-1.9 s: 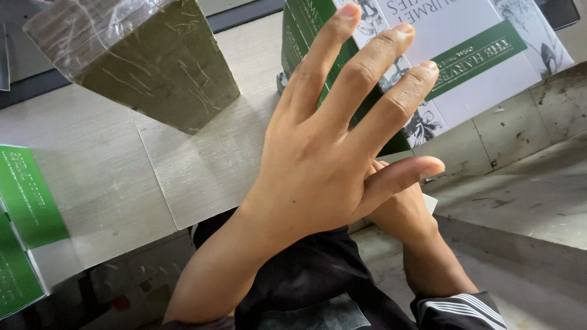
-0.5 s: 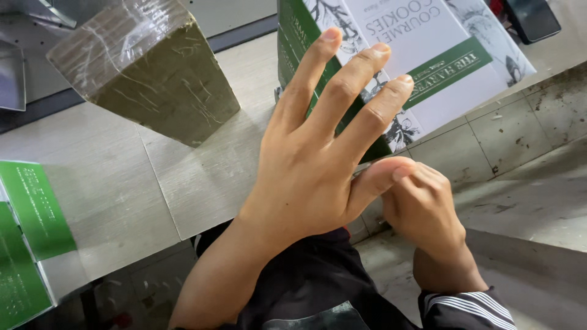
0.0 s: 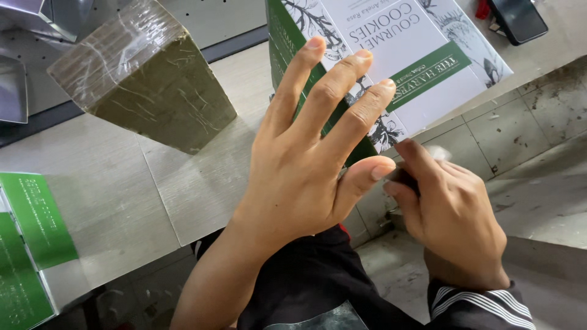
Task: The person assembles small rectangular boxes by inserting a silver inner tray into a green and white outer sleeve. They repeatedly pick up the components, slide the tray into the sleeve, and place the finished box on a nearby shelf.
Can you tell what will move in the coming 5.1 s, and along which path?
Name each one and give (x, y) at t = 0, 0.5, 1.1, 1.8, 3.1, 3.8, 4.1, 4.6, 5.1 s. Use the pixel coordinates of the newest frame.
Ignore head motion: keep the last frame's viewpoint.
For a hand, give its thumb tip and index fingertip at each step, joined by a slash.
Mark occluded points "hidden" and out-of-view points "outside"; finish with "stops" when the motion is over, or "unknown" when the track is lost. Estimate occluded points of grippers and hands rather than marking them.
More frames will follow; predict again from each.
green and white cookie box sleeve: (390, 60) (389, 56) (386, 61) outside outside outside (441, 27) (265, 157) (280, 132)
silver inner tray: hidden hidden hidden hidden outside (142, 197) (118, 204) (86, 242) (105, 231)
green and white cookie box sleeve: hidden hidden hidden (353, 64) (214, 50) stops
stack of green and white sleeves: hidden hidden (342, 164) (340, 97) (317, 70) stops
white tape backing strip: (437, 154) (400, 154) (371, 153) (392, 149) (418, 114) stops
left hand: (384, 176)/(389, 97) (389, 176)/(391, 95) (344, 187)/(320, 104) (284, 93)/(278, 74) (54, 103)/outside (152, 231)/(94, 217) (142, 247)/(129, 251) (109, 272)/outside (118, 290)/outside
right hand: (394, 187)/(402, 150) (401, 168)/(394, 152) (423, 152)/(420, 138) (382, 93)/(374, 83) (305, 158)/(306, 146) outside (509, 85)/(543, 104) (298, 149)/(283, 117) (287, 168)/(272, 122)

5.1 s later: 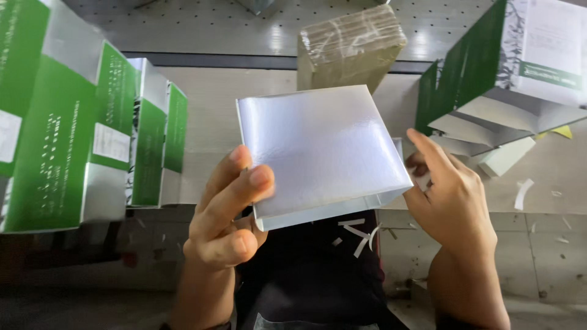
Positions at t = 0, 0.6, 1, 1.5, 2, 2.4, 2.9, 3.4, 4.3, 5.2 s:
tape-wrapped brown block: (349, 50) (349, 50) (349, 50) (349, 50) (349, 50) (349, 50) (349, 50) (349, 50) (335, 104) (336, 173)
green and white cookie box sleeve: (400, 151) (332, 165) (318, 169) (307, 168) (316, 174) (313, 173) (352, 190) (443, 160) (561, 134) (429, 61)
silver inner tray: (321, 154) (427, 203) (409, 170) (385, 173) (391, 193) (387, 181) (387, 150) (333, 146) (432, 88) (343, 155)
left hand: (277, 205)/(244, 242) (360, 216)/(295, 171) (348, 197)/(321, 176) (333, 189)/(311, 190) (340, 185)/(310, 196) (353, 199)/(317, 192) (355, 190)/(312, 183) (360, 213)/(357, 192) (326, 154)/(307, 102) (321, 181)/(260, 69)
right hand: (409, 182)/(415, 138) (463, 188)/(480, 134) (443, 163)/(421, 137) (400, 169)/(394, 143) (399, 199)/(398, 168) (399, 208)/(399, 161) (382, 207)/(402, 176) (357, 270)/(334, 238) outside (409, 174)/(440, 53)

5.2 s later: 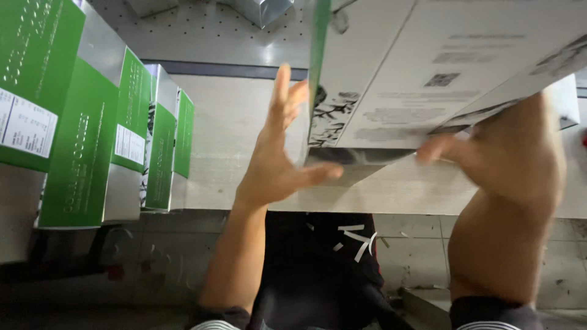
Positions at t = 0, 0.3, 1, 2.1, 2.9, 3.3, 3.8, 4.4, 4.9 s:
green and white cookie box sleeve: (431, 73) (410, 102) (365, 137) (312, 154) (356, 136) (355, 138) (355, 138) (351, 135) (344, 133)
silver inner tray: (358, 156) (337, 168) hidden hidden hidden hidden hidden hidden (331, 188)
left hand: (339, 179)/(283, 75) (338, 174)/(298, 99) (328, 190)/(297, 130) (323, 190)/(311, 152) (329, 192)/(306, 129) (320, 196)/(311, 150) (322, 195)/(312, 149) (318, 188)/(310, 143) (313, 199)/(283, 134)
right hand: (421, 171)/(446, 66) (363, 180)/(371, 163) (411, 183)/(433, 52) (278, 140)/(282, 46) (406, 185)/(453, 141) (325, 188)/(365, 153) (345, 192)/(356, 158) (344, 195)/(351, 163) (370, 198)/(390, 155)

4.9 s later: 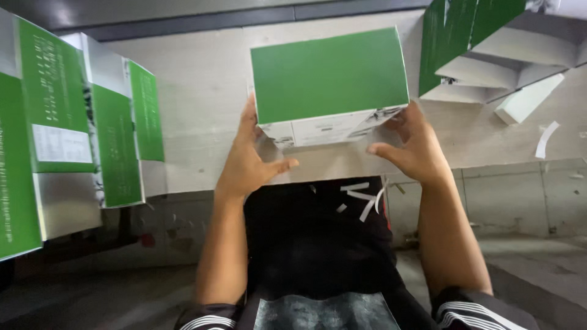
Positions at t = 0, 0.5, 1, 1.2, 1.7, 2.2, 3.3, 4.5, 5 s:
tape-wrapped brown block: hidden hidden hidden hidden hidden hidden hidden (262, 163) (313, 106)
green and white cookie box sleeve: (330, 87) (356, 85) (394, 77) (383, 96) (368, 105) (384, 101) outside outside hidden
silver inner tray: (321, 156) (305, 159) (302, 139) (297, 142) (291, 145) (301, 141) (345, 127) outside hidden
left hand: (300, 171)/(255, 100) (342, 175)/(288, 127) (303, 210)/(281, 189) (293, 222)/(271, 196) (360, 245)/(336, 190) (348, 241)/(346, 231) (315, 141)/(228, 30) (117, 229)/(118, 198) (293, 162)/(247, 114)
right hand: (369, 160)/(390, 105) (389, 158)/(400, 144) (405, 158)/(402, 146) (401, 157)/(397, 159) (400, 163)/(399, 183) (387, 166)/(387, 162) (364, 173)/(405, 122) outside (321, 232)/(312, 186)

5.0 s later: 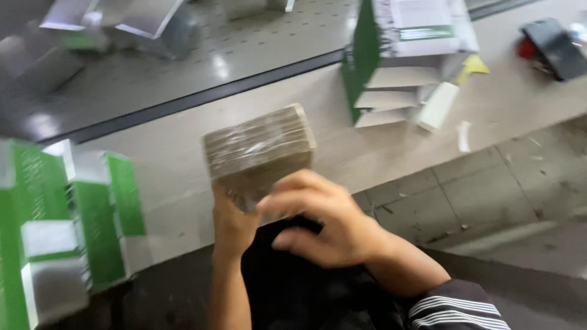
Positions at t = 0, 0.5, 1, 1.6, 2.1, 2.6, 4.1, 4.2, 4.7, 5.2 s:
tape-wrapped brown block: (260, 156) (267, 109) (255, 106) stops
green and white cookie box sleeve: (417, 32) (417, 38) (368, 90) (297, 166) (293, 176) (293, 176) (293, 176) (285, 174) (273, 182) (273, 182)
silver inner tray: (156, 23) (156, 23) (156, 23) (150, 23) (183, 96) (148, 122) (373, 114) (366, 115) (326, 121) (269, 141)
left hand: (264, 203)/(219, 173) (275, 163)/(247, 146) (218, 153)/(199, 132) (196, 66)/(171, 54) (188, 142)/(184, 147) (185, 132)/(120, 111) (304, 209)/(245, 176) (296, 207)/(242, 172) (327, 214)/(292, 209) (302, 223)/(196, 162)
right hand: (278, 246)/(266, 213) (452, 77)/(474, 64) unknown

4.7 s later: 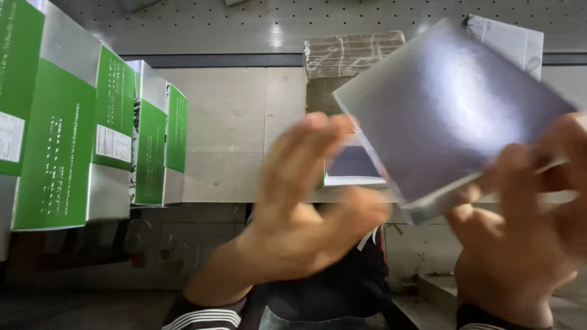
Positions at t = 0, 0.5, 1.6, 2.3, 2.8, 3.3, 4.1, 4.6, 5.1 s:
tape-wrapped brown block: (341, 64) (341, 64) (341, 64) (341, 64) (341, 64) (341, 64) (341, 64) (341, 64) (336, 114)
green and white cookie box sleeve: (350, 163) (350, 163) (317, 178) (321, 179) (363, 154) (321, 172) (399, 202) (581, 175) (556, 127)
silver inner tray: (449, 115) (428, 110) (401, 167) (400, 181) (400, 183) (397, 166) (389, 154) (446, 154) (445, 101)
left hand: (393, 215)/(369, 196) (368, 215)/(292, 114) (357, 210)/(324, 177) (354, 217)/(320, 179) (355, 233)/(320, 192) (360, 210)/(326, 185) (373, 212)/(356, 186) (369, 211)/(345, 161) (323, 156)/(298, 107)
right hand: (449, 158)/(503, 151) (454, 210)/(570, 149) (406, 180)/(433, 122) (400, 203)/(425, 150) (408, 188)/(407, 165) (385, 223)/(404, 161) (342, 283)/(333, 248) (510, 233)/(502, 152) (574, 212)/outside

